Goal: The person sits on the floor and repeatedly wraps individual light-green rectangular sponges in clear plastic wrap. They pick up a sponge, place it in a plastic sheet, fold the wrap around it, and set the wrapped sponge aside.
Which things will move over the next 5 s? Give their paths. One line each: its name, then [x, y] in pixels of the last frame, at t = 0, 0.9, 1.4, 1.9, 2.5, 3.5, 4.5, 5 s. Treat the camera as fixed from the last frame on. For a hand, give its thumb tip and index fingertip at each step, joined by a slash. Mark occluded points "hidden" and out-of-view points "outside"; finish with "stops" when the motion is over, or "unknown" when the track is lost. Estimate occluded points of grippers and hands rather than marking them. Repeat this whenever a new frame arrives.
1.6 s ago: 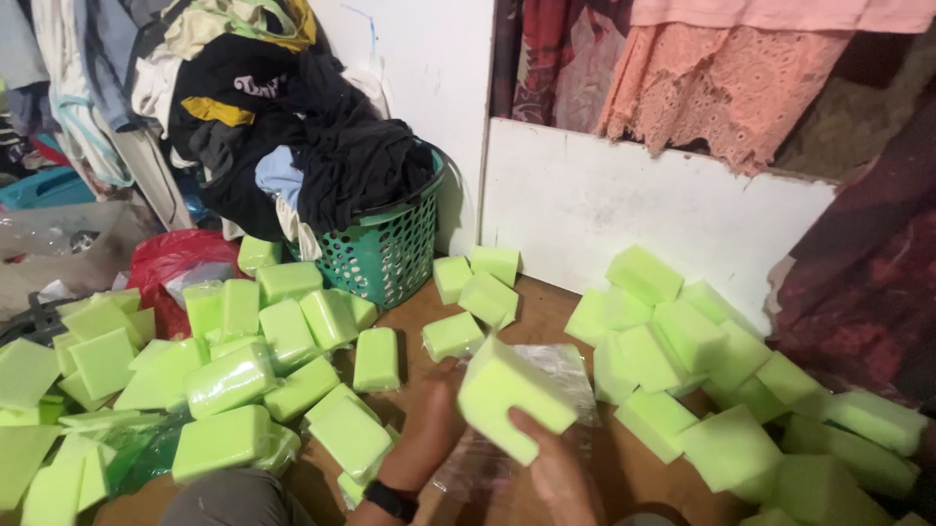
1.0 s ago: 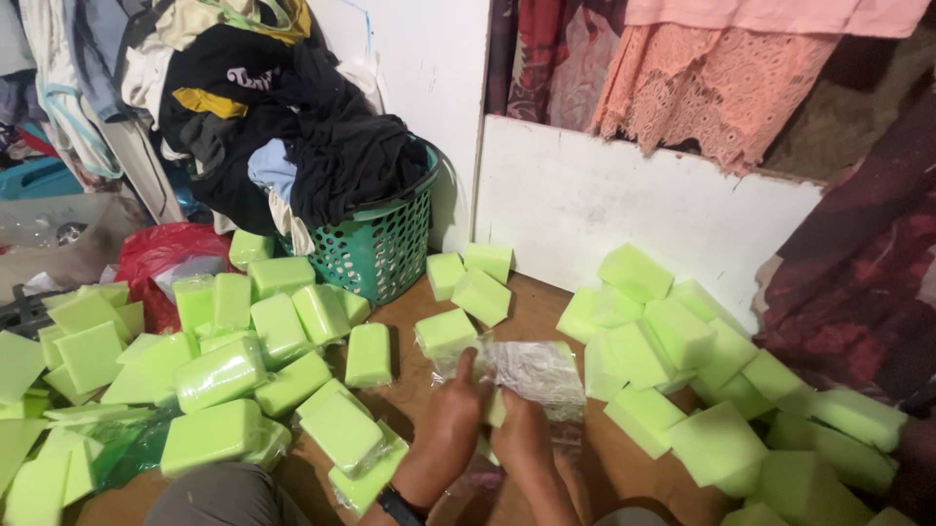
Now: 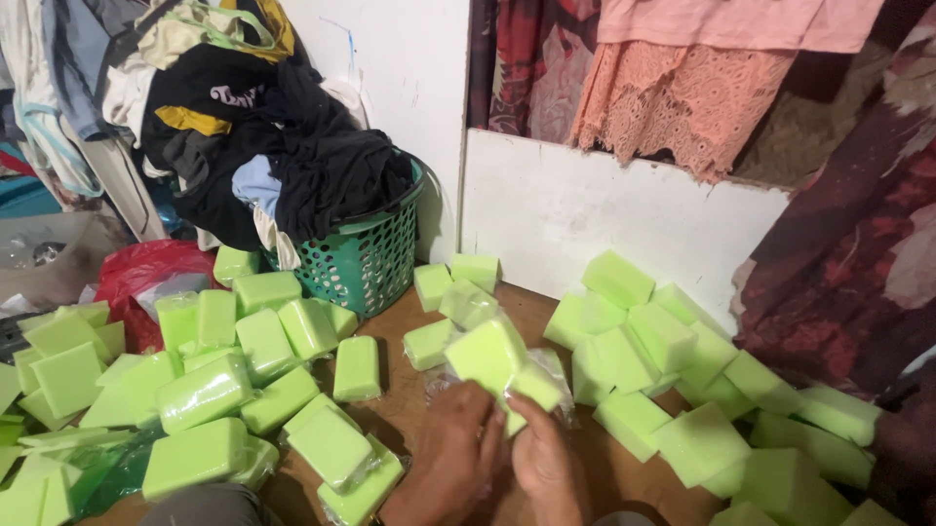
light-green sponge: [500, 368] [526, 377] [539, 373] [494, 424] [455, 398] [471, 470] [495, 477] [503, 414]
clear plastic bag: [488, 343] [526, 372] [545, 389] [521, 435] [490, 388] [479, 442] [496, 459] [503, 414]
left hand: [497, 415]/[486, 415] [529, 461]/[527, 450] [553, 500]/[557, 488] [461, 407]/[456, 366] [436, 413]/[420, 371] [462, 399]/[465, 400] [461, 404]/[456, 413] [457, 390]/[457, 400]
right hand: [514, 398]/[519, 375] [543, 406]/[550, 386] [553, 406]/[565, 382] [553, 417]/[553, 391] [610, 392]/[606, 393] [536, 399]/[532, 410] [544, 420]/[543, 424] [546, 401]/[544, 410]

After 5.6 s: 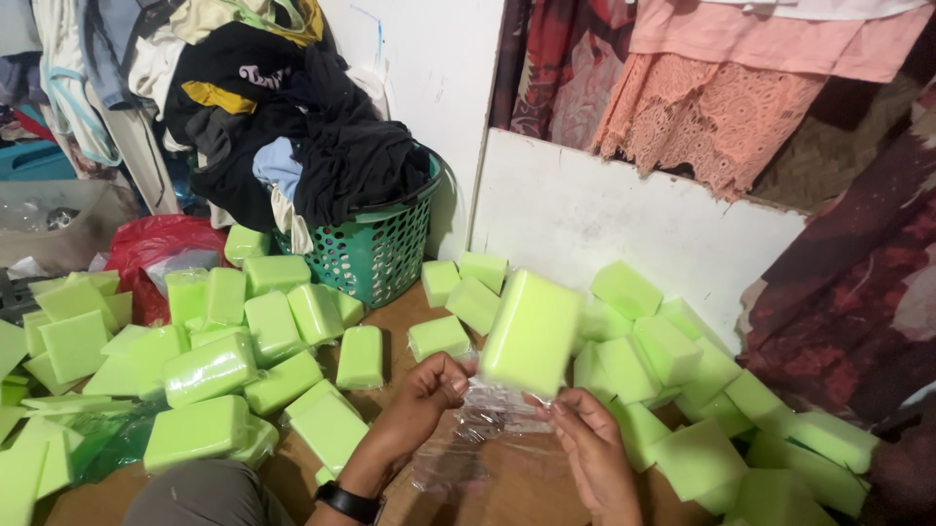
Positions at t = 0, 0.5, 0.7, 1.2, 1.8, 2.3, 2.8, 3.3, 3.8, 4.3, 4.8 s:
light-green sponge: [529, 335] [483, 392] [487, 434] [484, 490] [492, 359] [483, 348] [481, 394] [464, 475] [472, 473] [467, 463] [340, 315]
clear plastic bag: [524, 351] [483, 404] [487, 432] [487, 479] [492, 367] [486, 354] [481, 394] [466, 468] [473, 463] [469, 456] [337, 315]
left hand: [461, 380]/[459, 389] [479, 387]/[483, 391] [488, 417]/[486, 422] [488, 432]/[503, 420] [486, 403]/[486, 408] [486, 400]/[497, 401] [474, 402]/[483, 396] [492, 404]/[491, 398] [486, 398]/[484, 402] [479, 401]/[476, 405] [297, 313]/[300, 311]
right hand: [562, 411]/[557, 410] [504, 433]/[501, 427] [506, 422]/[509, 416] [512, 401]/[505, 402] [490, 424]/[483, 409] [521, 390]/[520, 385] [496, 399]/[492, 397] [497, 394]/[499, 397] [494, 410]/[503, 394] [488, 411]/[498, 411] [505, 428]/[504, 427]

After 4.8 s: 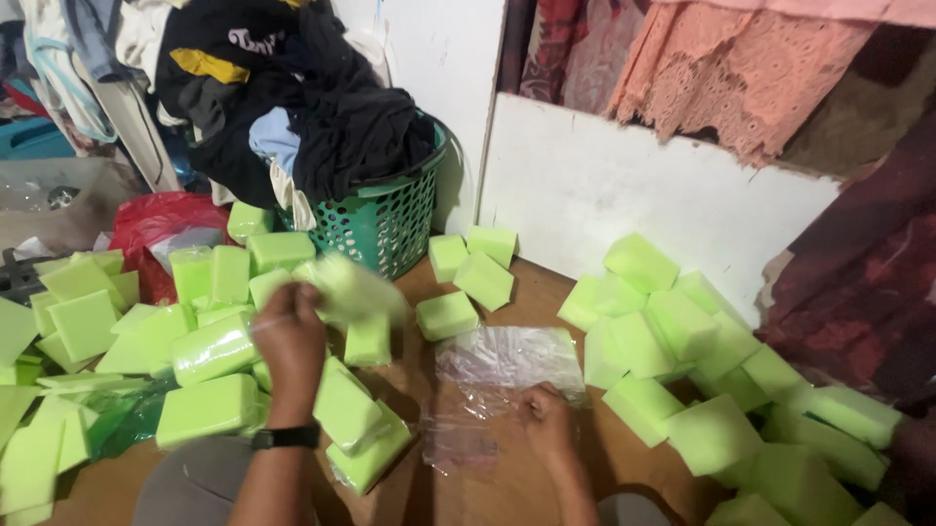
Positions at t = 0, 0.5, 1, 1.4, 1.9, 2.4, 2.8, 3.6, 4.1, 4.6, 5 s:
light-green sponge: [351, 289] [265, 218] stops
light-green sponge: [483, 281] [483, 281] [483, 281] [483, 281] [483, 281] [483, 281] [483, 281] [483, 281] [492, 262] [520, 304] [487, 382]
clear plastic bag: [348, 289] [265, 218] stops
clear plastic bag: [475, 431] [486, 426] [485, 411] [509, 412] [502, 412] [512, 378] [494, 375] [456, 347] [393, 336] [409, 305] [443, 309]
left hand: [307, 289]/[310, 287] [380, 334]/[363, 312] [476, 420]/[487, 392] [473, 374]/[477, 382] [437, 358]/[443, 361] [496, 416]/[507, 403] [467, 378]/[468, 375] [414, 348]/[432, 343] [387, 346]/[372, 327] [403, 328]/[392, 310] [435, 346]/[435, 327]
right hand: [521, 404]/[520, 403] [470, 450]/[472, 447] [500, 396]/[496, 403] [526, 384]/[529, 360] [550, 415]/[545, 390] [534, 376]/[539, 370] [540, 374]/[550, 365] [471, 333]/[469, 333] [466, 281]/[481, 250] [545, 306]/[546, 306] [497, 385]/[502, 359]

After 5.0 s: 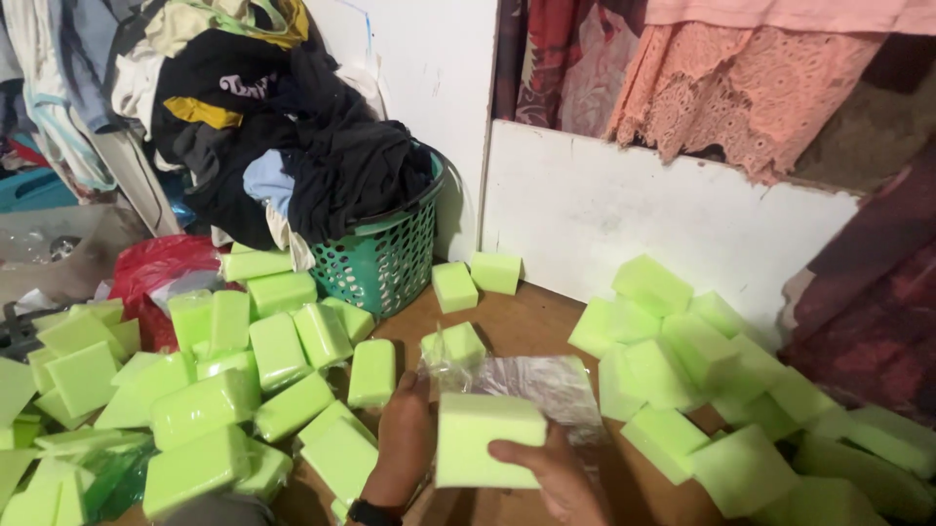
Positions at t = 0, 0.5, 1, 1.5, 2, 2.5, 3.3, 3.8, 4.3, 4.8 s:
light-green sponge: [490, 440] [497, 440] [492, 425] [508, 409] [513, 403] [534, 404] [484, 439] [511, 513] [499, 521] [511, 502]
clear plastic bag: [439, 362] [488, 391] [492, 411] [500, 406] [513, 407] [553, 428] [524, 427] [512, 497] [508, 491] [513, 483]
left hand: [432, 402]/[432, 381] [467, 439]/[479, 417] [504, 474]/[516, 441] [537, 475]/[526, 471] [570, 515]/[586, 484] [501, 442]/[519, 450] [464, 450]/[447, 396] [516, 459]/[515, 452] [488, 416]/[490, 424] [476, 428]/[477, 429]
right hand: [500, 444]/[505, 410] [494, 467]/[504, 425] [513, 440]/[508, 434] [536, 432]/[526, 412] [541, 443]/[548, 412] [579, 446]/[579, 411] [639, 428]/[630, 417] [529, 454]/[535, 458] [547, 425]/[547, 432] [576, 441]/[573, 448]

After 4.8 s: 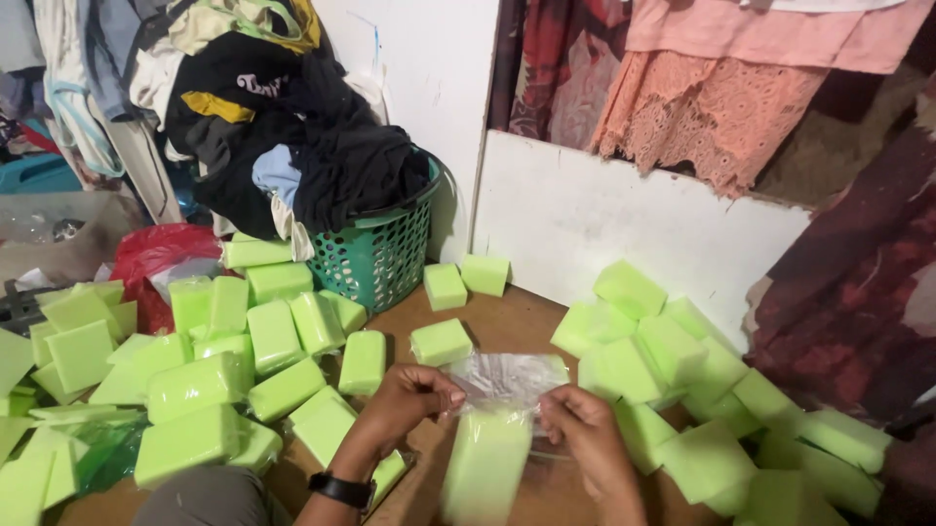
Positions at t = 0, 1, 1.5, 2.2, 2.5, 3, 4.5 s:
light-green sponge: [487, 466] [522, 364] [481, 368] [490, 400] [482, 368] [485, 359] [461, 454]
clear plastic bag: [490, 446] [519, 381] [482, 380] [490, 400] [484, 373] [486, 366] [464, 446]
left hand: [459, 395]/[460, 397] [453, 393]/[460, 391] [484, 394]/[488, 397] [476, 400]/[480, 391] [483, 400]/[482, 410] [476, 400]/[485, 397] [476, 405]/[476, 410]
right hand: [548, 411]/[545, 418] [567, 414]/[561, 419] [497, 423]/[502, 420] [496, 404]/[497, 402] [489, 412]/[488, 399] [507, 405]/[507, 402] [482, 415]/[491, 412]

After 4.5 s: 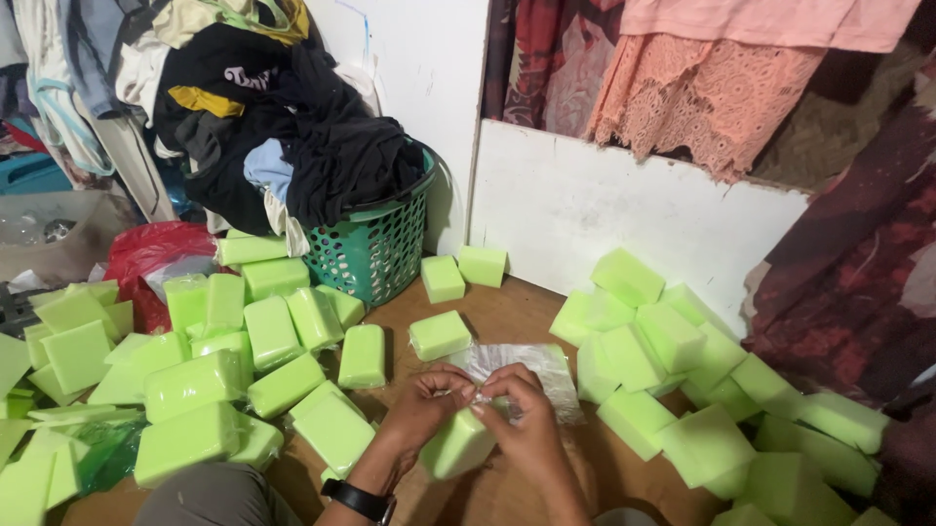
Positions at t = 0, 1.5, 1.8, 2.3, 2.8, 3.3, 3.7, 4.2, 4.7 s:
light-green sponge: [459, 443] [471, 477] [471, 477] [471, 477] [471, 477] [471, 477] [460, 468] [346, 280] hidden
clear plastic bag: [462, 435] [471, 477] [471, 477] [471, 477] [471, 477] [471, 477] [460, 468] [346, 280] hidden
clear plastic bag: hidden [486, 403] [514, 403] [514, 402] [457, 404] [460, 386] [403, 381] [415, 396] [378, 339]
left hand: [473, 394]/[474, 398] [483, 427]/[479, 354] [483, 441]/[485, 430] [443, 389]/[444, 391] [463, 394]/[450, 395] [425, 391]/[441, 389] [381, 395]/[380, 392] [396, 409]/[395, 405] [363, 360]/[349, 335]
right hand: [479, 404]/[488, 401] [503, 421]/[503, 405] [574, 369]/[575, 355] [605, 386]/[613, 374] [461, 392]/[460, 389] [497, 368]/[488, 370] [472, 496]/[468, 420] [438, 300]/[425, 308] [442, 272]/[470, 275]

